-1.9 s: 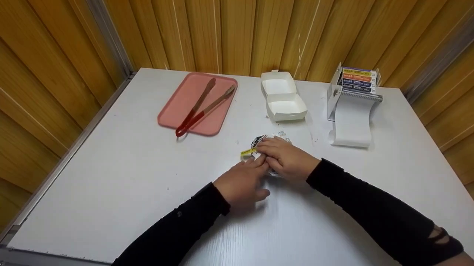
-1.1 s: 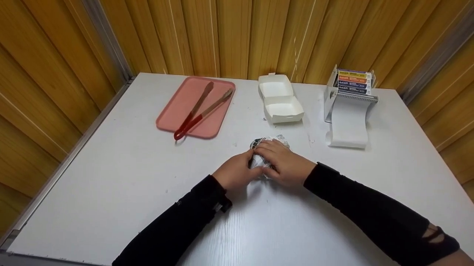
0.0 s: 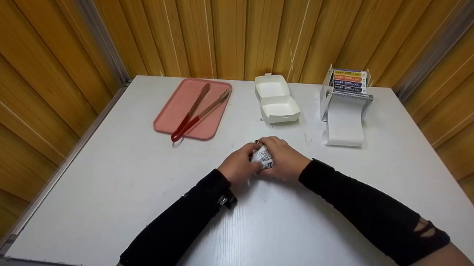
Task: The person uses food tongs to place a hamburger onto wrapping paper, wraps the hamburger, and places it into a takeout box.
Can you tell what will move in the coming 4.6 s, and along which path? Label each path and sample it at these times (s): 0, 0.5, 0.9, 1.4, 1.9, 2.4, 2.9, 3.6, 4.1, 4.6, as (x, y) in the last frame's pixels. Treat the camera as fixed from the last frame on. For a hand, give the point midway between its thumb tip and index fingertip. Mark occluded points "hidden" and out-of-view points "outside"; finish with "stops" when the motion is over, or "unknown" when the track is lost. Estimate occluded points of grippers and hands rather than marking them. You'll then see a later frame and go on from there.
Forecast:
paper-wrapped hamburger: (263, 156) (267, 158) (283, 163) (289, 163) (281, 141) (268, 137) (264, 145) (266, 147) (270, 148) (269, 149)
clamshell takeout box: (276, 100) (276, 100) (276, 100) (271, 106) (270, 123) (272, 131) (270, 133) stops
left hand: (265, 157) (267, 152) (275, 125) (265, 135) (256, 156) (255, 164) (260, 157) (265, 161) stops
right hand: (261, 162) (265, 161) (279, 167) (288, 167) (279, 146) (267, 142) (263, 151) (260, 148) (286, 114) (287, 100)

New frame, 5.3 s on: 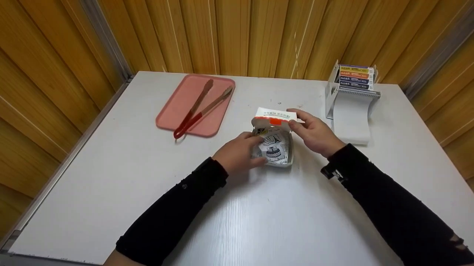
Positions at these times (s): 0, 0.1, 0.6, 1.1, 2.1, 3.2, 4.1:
left hand: (269, 152) (268, 150) (262, 142) (270, 147) (269, 150) (276, 148) (273, 149)
right hand: (290, 119) (290, 125) (289, 138) (289, 148) (286, 155) (284, 152) (281, 154)

